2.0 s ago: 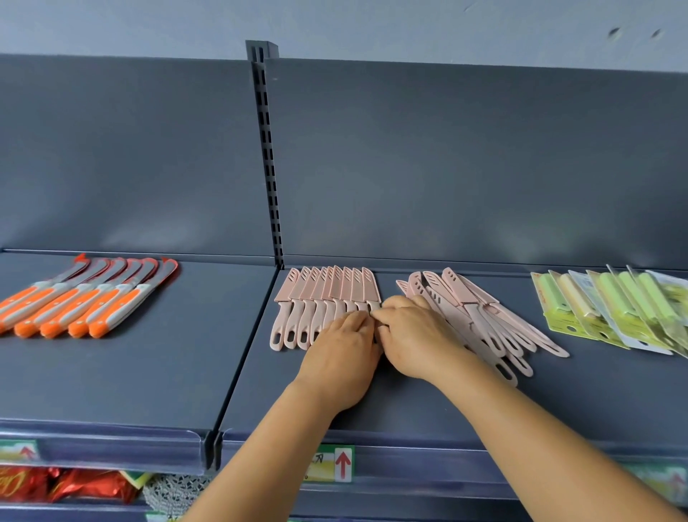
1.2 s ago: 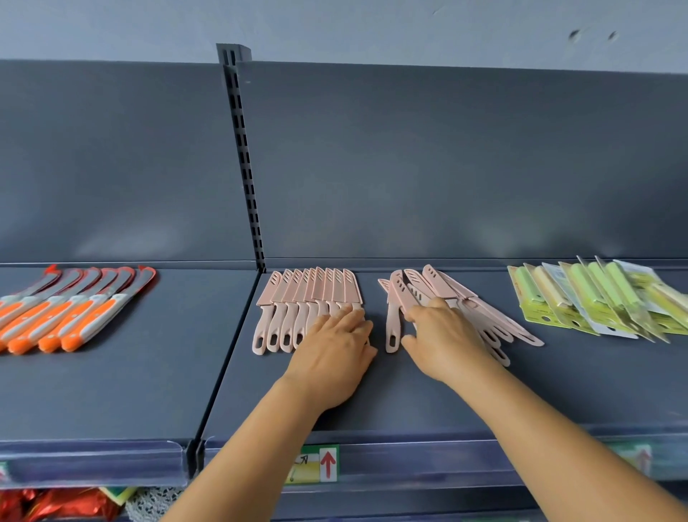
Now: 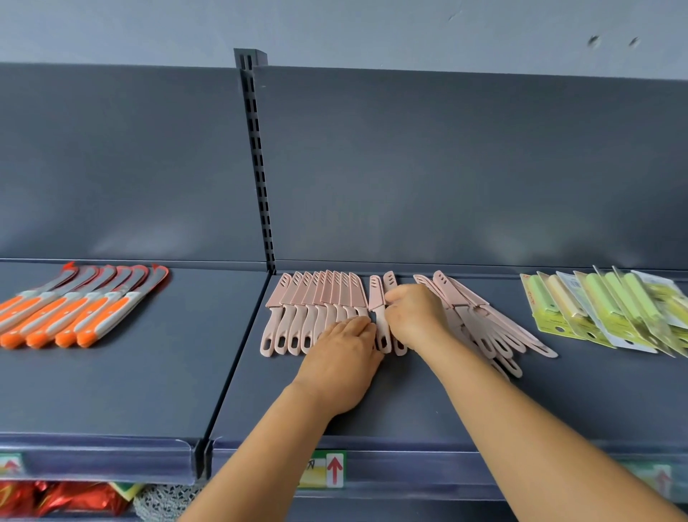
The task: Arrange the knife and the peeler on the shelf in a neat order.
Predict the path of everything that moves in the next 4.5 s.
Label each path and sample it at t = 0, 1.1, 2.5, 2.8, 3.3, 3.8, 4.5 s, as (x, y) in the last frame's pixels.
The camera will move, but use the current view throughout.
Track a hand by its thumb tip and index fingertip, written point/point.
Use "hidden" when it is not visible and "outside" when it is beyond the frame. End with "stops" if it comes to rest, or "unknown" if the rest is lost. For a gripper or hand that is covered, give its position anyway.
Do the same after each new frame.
pink sheathed knife: (394, 312) (394, 312) (394, 312) (394, 312) (417, 309) (417, 310) (395, 307)
left hand: (382, 341)/(378, 319) (379, 340)/(376, 326) (389, 342)/(385, 321) (385, 339)/(385, 317) (399, 341)/(392, 323) (399, 337)/(392, 326) (398, 337)/(396, 321)
right hand: (403, 315)/(387, 319) (387, 329)/(393, 328) (395, 320)/(385, 311) (403, 321)/(392, 321) (433, 330)/(425, 316) (427, 328)/(431, 328) (405, 313)/(406, 322)

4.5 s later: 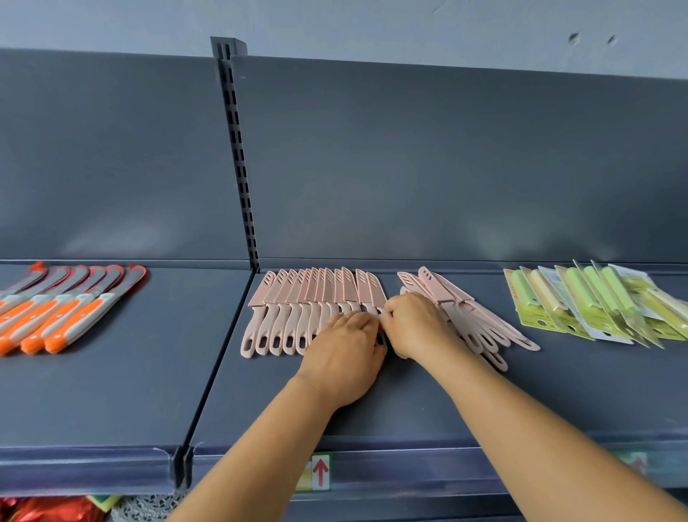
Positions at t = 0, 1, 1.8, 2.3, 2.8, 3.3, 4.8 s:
pink sheathed knife: hidden (433, 306) (390, 299) stops
pink sheathed knife: hidden hidden hidden hidden (419, 298) (429, 303) (454, 304)
left hand: (384, 334)/(382, 318) (402, 338)/(393, 324) (409, 333)/(400, 298) (398, 331)/(393, 314) (395, 329)/(394, 303) (412, 341)/(401, 324) (425, 344)/(412, 331)
right hand: (390, 310)/(392, 320) (454, 326)/(446, 312) (408, 310)/(401, 311) (397, 317)/(401, 329) (413, 304)/(411, 295) (447, 325)/(435, 303) (473, 320)/(466, 311)

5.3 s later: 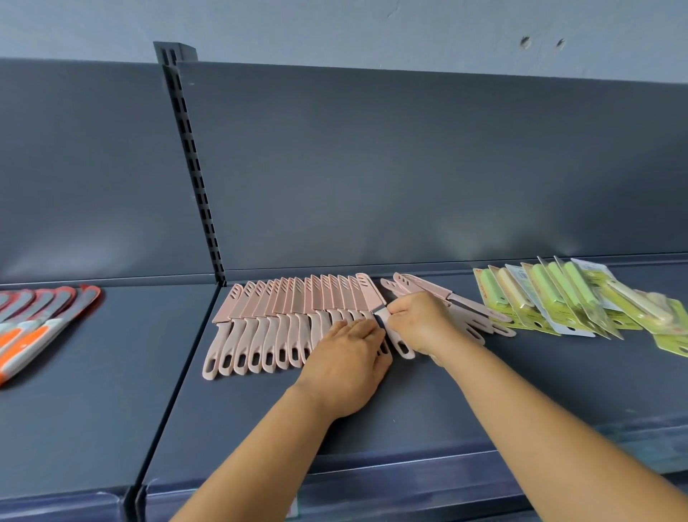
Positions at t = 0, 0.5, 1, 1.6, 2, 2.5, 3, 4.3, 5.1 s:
pink sheathed knife: hidden hidden (442, 310) (396, 310) (389, 306) stops
pink sheathed knife: hidden hidden hidden hidden (440, 303) (439, 303) (409, 310) (393, 305) (392, 307)
pink sheathed knife: hidden hidden hidden hidden (433, 320) (433, 320) (433, 320) (407, 295) (409, 307)
left hand: (392, 353)/(381, 341) (407, 348)/(396, 314) (408, 348)/(397, 329) (406, 346)/(399, 327) (409, 344)/(402, 312) (416, 345)/(406, 332) (415, 344)/(411, 327) (414, 345)/(409, 313) (427, 339)/(416, 322)
right hand: (404, 324)/(397, 328) (401, 317)/(377, 310) (452, 314)/(448, 314) (418, 315)/(407, 308) (448, 310)/(440, 305) (456, 309)/(449, 312) (426, 316)/(414, 301) (415, 312)/(399, 313) (434, 311)/(412, 305)

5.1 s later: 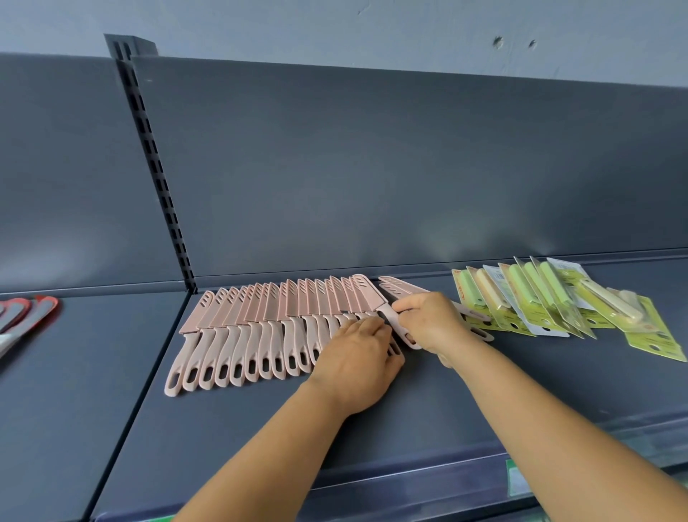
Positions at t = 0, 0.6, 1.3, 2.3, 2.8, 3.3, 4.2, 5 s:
pink sheathed knife: (425, 301) (415, 302) (400, 311) (391, 310) stops
pink sheathed knife: (432, 295) (432, 295) (432, 295) (421, 305) (405, 314) stops
left hand: (403, 345)/(392, 327) (413, 347)/(403, 300) (414, 346)/(404, 339) (423, 348)/(411, 335) (422, 346)/(411, 329) (421, 344)/(407, 327) (422, 346)/(408, 313) (517, 310)/(488, 281)
right hand: (410, 315)/(389, 310) (421, 304)/(411, 304) (409, 314)/(404, 324) (430, 310)/(428, 318) (413, 315)/(410, 326) (417, 357)/(397, 311) (417, 352)/(414, 313) (522, 320)/(509, 284)

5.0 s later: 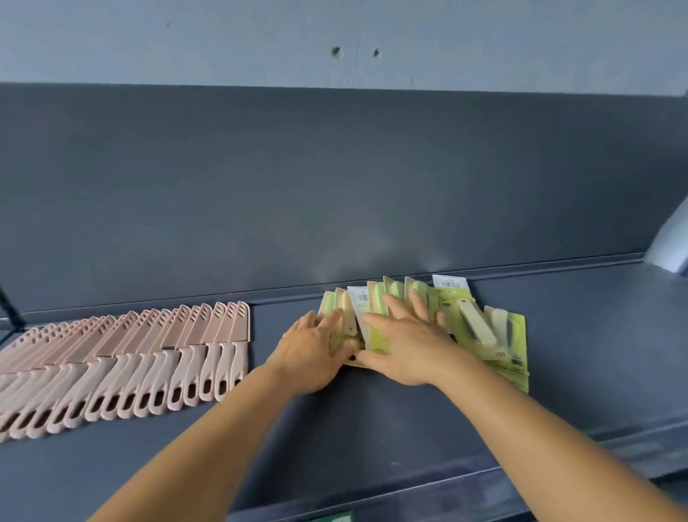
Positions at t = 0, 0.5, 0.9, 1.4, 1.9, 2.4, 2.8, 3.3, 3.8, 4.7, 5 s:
green peeler in yellow-green pack: (329, 317) (391, 312) (422, 313) (415, 315) (359, 328) (336, 327) (328, 326) stops
beige peeler in yellow-green pack: (347, 323) (414, 321) (439, 316) (440, 318) (412, 327) (373, 323) (364, 322) stops
green peeler in white-backed pack: (361, 312) (425, 302) (468, 297) (479, 300) (479, 300) (479, 300) (479, 300) (482, 299) (474, 301) (461, 279) (458, 284)
green peeler in yellow-green pack: (380, 310) (443, 307) (483, 299) (486, 300) (486, 300) (486, 300) (486, 300) (496, 295) (485, 298) (513, 322) (513, 322)
green peeler in yellow-green pack: (399, 301) (466, 302) (508, 296) (513, 299) (513, 299) (513, 299) (513, 299) (513, 299) (527, 289) (566, 294) (566, 294)
green peeler in yellow-green pack: (419, 300) (483, 299) (524, 296) (534, 303) stops
cream peeler in yellow-green pack: (475, 323) (475, 323) (575, 312) stops
cream peeler in yellow-green pack: (507, 344) (507, 344) (599, 355) (626, 350) stops
left hand: (356, 338)/(340, 306) (433, 337)/(408, 313) (437, 327)/(430, 302) (439, 326)/(427, 303) (368, 336)/(354, 306) (334, 335)/(333, 313) (319, 346)/(323, 326) (469, 328)/(458, 282) (484, 339)/(461, 291) (406, 252)/(409, 270) (400, 257)/(412, 259)
right hand: (356, 350)/(360, 308) (447, 344)/(428, 306) (494, 336)/(469, 304) (439, 329)/(420, 299) (415, 325)/(399, 307) (369, 325)/(365, 309) (362, 322)/(357, 308) (467, 297)/(453, 267) (490, 311)/(480, 300) (450, 299)/(439, 273) (452, 301)/(444, 291)

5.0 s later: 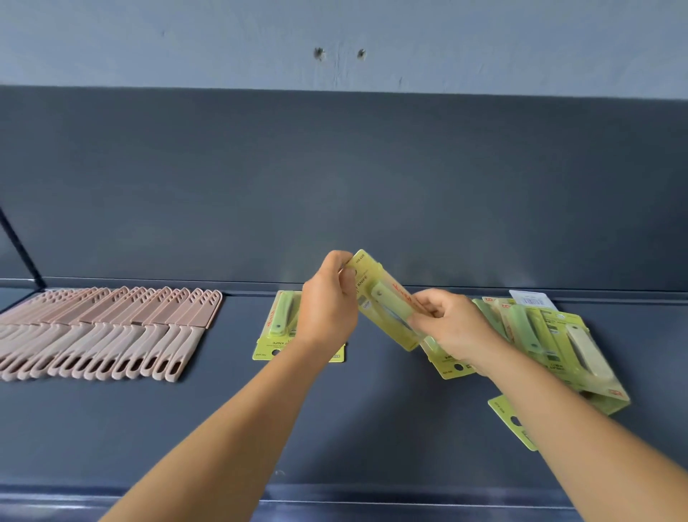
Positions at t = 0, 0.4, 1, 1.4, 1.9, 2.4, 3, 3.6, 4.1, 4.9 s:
green peeler in white-backed pack: (386, 300) (394, 300) (370, 317) (368, 330) (362, 326) stops
green peeler in yellow-green pack: (444, 353) (444, 353) (421, 331) (404, 328) (399, 328) (391, 328) (400, 326) stops
beige peeler in yellow-green pack: hidden hidden (447, 315) (447, 315) (447, 315) (447, 315) (476, 318) (470, 327) (455, 328) (447, 327)
green peeler in yellow-green pack: (490, 321) (490, 321) (490, 321) (490, 321) (490, 321) (490, 321) (524, 323) (530, 333) (500, 331) (486, 321)
left hand: (346, 265)/(360, 269) (369, 299)/(377, 264) (360, 348)/(363, 316) (371, 342)/(373, 315) (370, 332)/(365, 305) (364, 337)/(366, 306) (491, 352)/(488, 317) (484, 349)/(465, 326) (448, 338)/(449, 320) (573, 363)/(575, 319)
right hand: (407, 317)/(400, 306) (418, 300)/(405, 292) (415, 348)/(423, 339) (409, 339)/(395, 309) (397, 334)/(395, 308) (386, 335)/(386, 304) (493, 342)/(486, 314) (523, 341)/(485, 322) (488, 339)/(477, 328) (579, 333)/(566, 301)

